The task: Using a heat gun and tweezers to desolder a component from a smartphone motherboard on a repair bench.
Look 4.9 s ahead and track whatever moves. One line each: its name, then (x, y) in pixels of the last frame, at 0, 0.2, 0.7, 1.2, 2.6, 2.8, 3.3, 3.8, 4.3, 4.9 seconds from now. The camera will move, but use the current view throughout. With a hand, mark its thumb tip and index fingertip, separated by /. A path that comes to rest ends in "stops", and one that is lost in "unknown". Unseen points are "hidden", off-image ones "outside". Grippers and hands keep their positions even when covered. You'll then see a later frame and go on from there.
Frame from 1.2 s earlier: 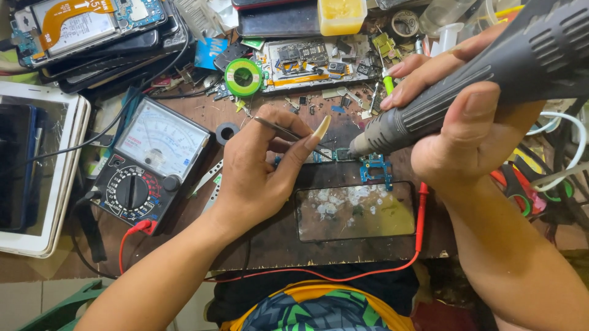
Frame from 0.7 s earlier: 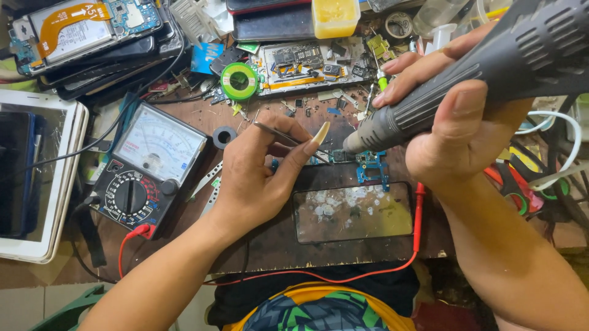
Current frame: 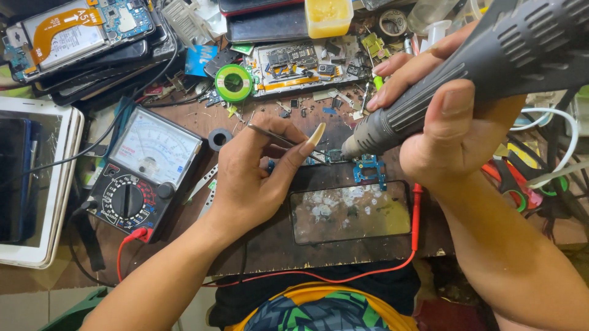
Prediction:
right hand: (454, 87)/(445, 51) (458, 84)/(454, 47) (449, 90)/(443, 51) (448, 89)/(437, 54) (455, 83)/(449, 50) (449, 90)/(441, 53) (443, 92)/(435, 55) stops

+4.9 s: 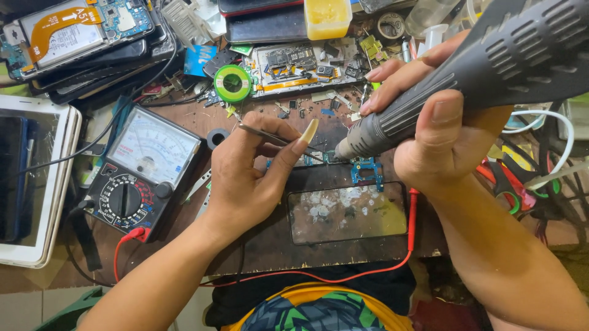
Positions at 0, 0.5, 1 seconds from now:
metal tweezers: (279, 142) (241, 133) (244, 124)
left hand: (301, 142)/(288, 138) (248, 130)/(256, 123) (258, 144)/(277, 128)

